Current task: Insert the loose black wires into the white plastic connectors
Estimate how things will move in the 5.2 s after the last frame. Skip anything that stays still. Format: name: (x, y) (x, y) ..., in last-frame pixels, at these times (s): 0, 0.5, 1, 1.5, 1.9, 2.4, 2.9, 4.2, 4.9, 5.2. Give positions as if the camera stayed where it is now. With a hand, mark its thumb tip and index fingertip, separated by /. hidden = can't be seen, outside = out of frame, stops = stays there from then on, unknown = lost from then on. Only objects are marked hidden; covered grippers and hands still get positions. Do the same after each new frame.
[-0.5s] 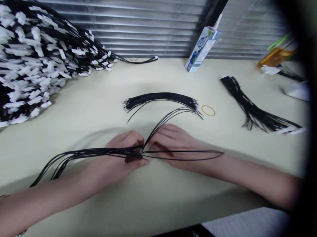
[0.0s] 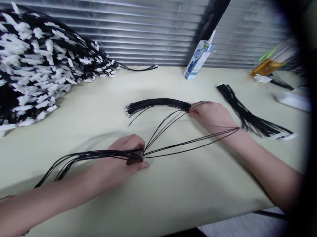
thin black wire: hidden (201, 102) (231, 71) (243, 109) (218, 165) (192, 156) (200, 190) (196, 176) (186, 184) (184, 183)
right hand: (193, 112)/(191, 114) (202, 106)/(195, 102) (221, 78)/(212, 83) (209, 117)/(206, 117) (166, 161)/(159, 164) (160, 162)/(153, 164) (169, 162)/(157, 165) (157, 155)/(153, 159) (151, 157)/(145, 157) (152, 156)/(147, 158)

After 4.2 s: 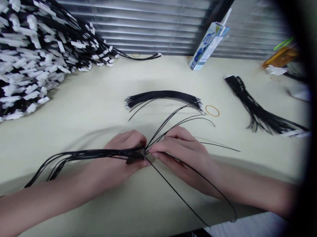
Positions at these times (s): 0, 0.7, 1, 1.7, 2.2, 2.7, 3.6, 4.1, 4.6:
black wire harness with white connectors: (122, 153) (122, 152) (122, 152) (122, 152) (122, 152) (122, 151) (122, 150) (115, 135) (125, 152)
thin black wire: (206, 179) (193, 187) (190, 185) (191, 182) (191, 184) (192, 183) (188, 188) (208, 165) hidden
left hand: (146, 158)/(144, 149) (145, 158)/(145, 149) (145, 157)/(146, 148) (147, 158)/(148, 150) (146, 158)/(148, 150) (146, 158)/(148, 150) (145, 157)/(148, 147) (146, 148)/(138, 142) (155, 170)/(157, 154)
right hand: (159, 154)/(155, 158) (153, 155)/(146, 155) (154, 154)/(148, 156) (154, 154)/(150, 156) (154, 154)/(149, 155) (154, 154)/(150, 155) (150, 155)/(148, 156) (173, 156)/(169, 162) (115, 175)/(114, 138)

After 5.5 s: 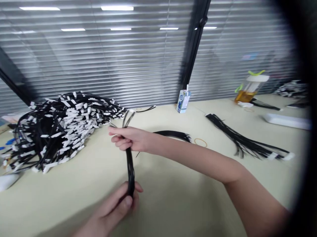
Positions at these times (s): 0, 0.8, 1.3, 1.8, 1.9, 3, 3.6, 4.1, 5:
black wire harness with white connectors: (130, 166) (114, 177) (113, 178) (115, 178) (115, 179) (123, 177) stops
pair of thin black wires: hidden hidden hidden (171, 126) (170, 123) (168, 157) (173, 168) (178, 184) (180, 187)
left hand: (131, 194)/(140, 191) (134, 197)/(139, 191) (136, 197)/(139, 190) (136, 197)/(139, 189) (136, 198)/(140, 189) (144, 198)/(144, 186) stops
right hand: (107, 130)/(113, 135) (185, 136)/(185, 138) (182, 134)/(182, 138) (181, 129)/(174, 129) (180, 126)/(172, 127) (148, 176)/(146, 177) (149, 182)/(146, 185) (151, 181)/(147, 186) (155, 201)/(150, 191)

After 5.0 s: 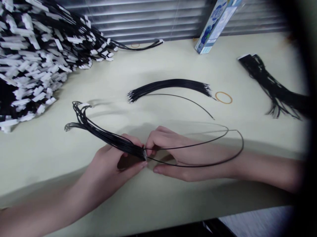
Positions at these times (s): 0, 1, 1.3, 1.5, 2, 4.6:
pair of thin black wires: (196, 155) (194, 147) (197, 159) (198, 157) (197, 169) (174, 112)
thin black wire: (176, 96) (176, 96) (176, 96) (176, 96) (176, 96) (150, 102)
right hand: (157, 168)/(150, 158) (153, 148)/(145, 152) (153, 146)/(146, 150) (151, 145)/(147, 150) (151, 148)/(148, 152) (152, 148)/(152, 149)

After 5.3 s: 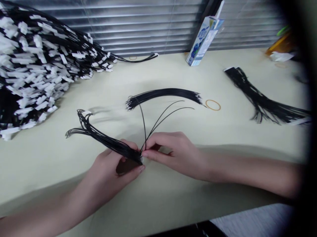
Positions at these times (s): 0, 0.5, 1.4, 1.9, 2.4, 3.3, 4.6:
pair of thin black wires: (161, 119) (161, 121) (160, 114) (163, 126) (164, 126) (164, 126) hidden
thin black wire: (143, 118) (172, 129) (163, 121) (168, 130) (168, 131) (168, 131) hidden
thin black wire: hidden hidden hidden hidden hidden (214, 49) (171, 123)
right hand: (144, 154)/(147, 155) (141, 154)/(145, 155) (187, 103)/(185, 105) (206, 98)/(206, 100) (209, 94)/(202, 87) (205, 70)/(190, 74) (146, 157)/(145, 160)

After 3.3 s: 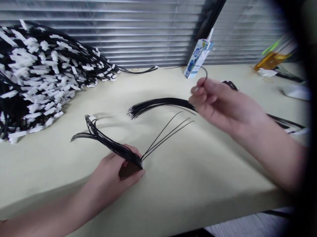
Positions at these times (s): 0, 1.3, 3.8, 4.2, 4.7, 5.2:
thin black wire: (205, 70) (170, 130) hidden hidden hidden hidden
left hand: (140, 169)/(140, 160) (138, 170)/(139, 160) (134, 171)/(137, 161) stops
right hand: (199, 87)/(186, 88) (146, 162)/(146, 165) (208, 102)/(200, 107) (197, 105)/(192, 106) unknown

